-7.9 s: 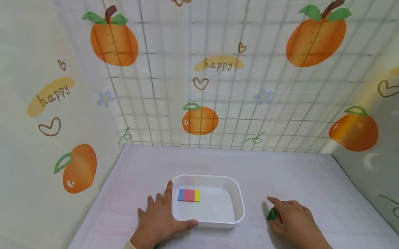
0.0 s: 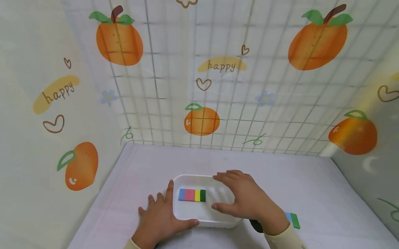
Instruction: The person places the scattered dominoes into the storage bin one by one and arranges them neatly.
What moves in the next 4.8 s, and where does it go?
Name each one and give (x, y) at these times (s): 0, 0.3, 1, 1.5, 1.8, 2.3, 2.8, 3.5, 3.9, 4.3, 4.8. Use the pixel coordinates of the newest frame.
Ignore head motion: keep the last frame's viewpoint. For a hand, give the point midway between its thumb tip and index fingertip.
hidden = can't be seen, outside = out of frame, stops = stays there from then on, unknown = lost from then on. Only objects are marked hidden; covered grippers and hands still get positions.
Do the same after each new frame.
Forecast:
right hand: (225, 188) (233, 194) (264, 205) (275, 201) (275, 200) (278, 199) (285, 205) (288, 205) stops

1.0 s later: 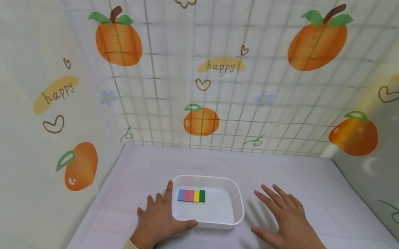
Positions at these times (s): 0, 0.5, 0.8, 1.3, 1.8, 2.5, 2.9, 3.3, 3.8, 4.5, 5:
right hand: (263, 205) (274, 202) (274, 201) (277, 200) (284, 206) stops

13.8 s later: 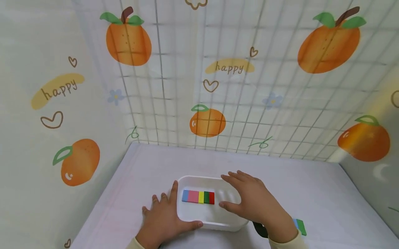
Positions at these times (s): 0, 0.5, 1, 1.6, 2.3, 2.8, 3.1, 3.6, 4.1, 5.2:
right hand: (232, 187) (253, 200) (271, 204) (279, 204) (295, 212) (299, 219) stops

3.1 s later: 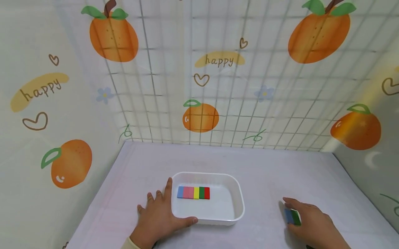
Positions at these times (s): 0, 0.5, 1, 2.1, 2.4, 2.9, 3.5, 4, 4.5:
light blue domino: (289, 216) (289, 216) (289, 215) (289, 215) (289, 216) (288, 216) (286, 213) (279, 207) (256, 191)
right hand: (293, 211) (294, 210) (294, 211) (294, 211) (294, 211) (293, 212) (291, 208) (285, 201) (264, 183)

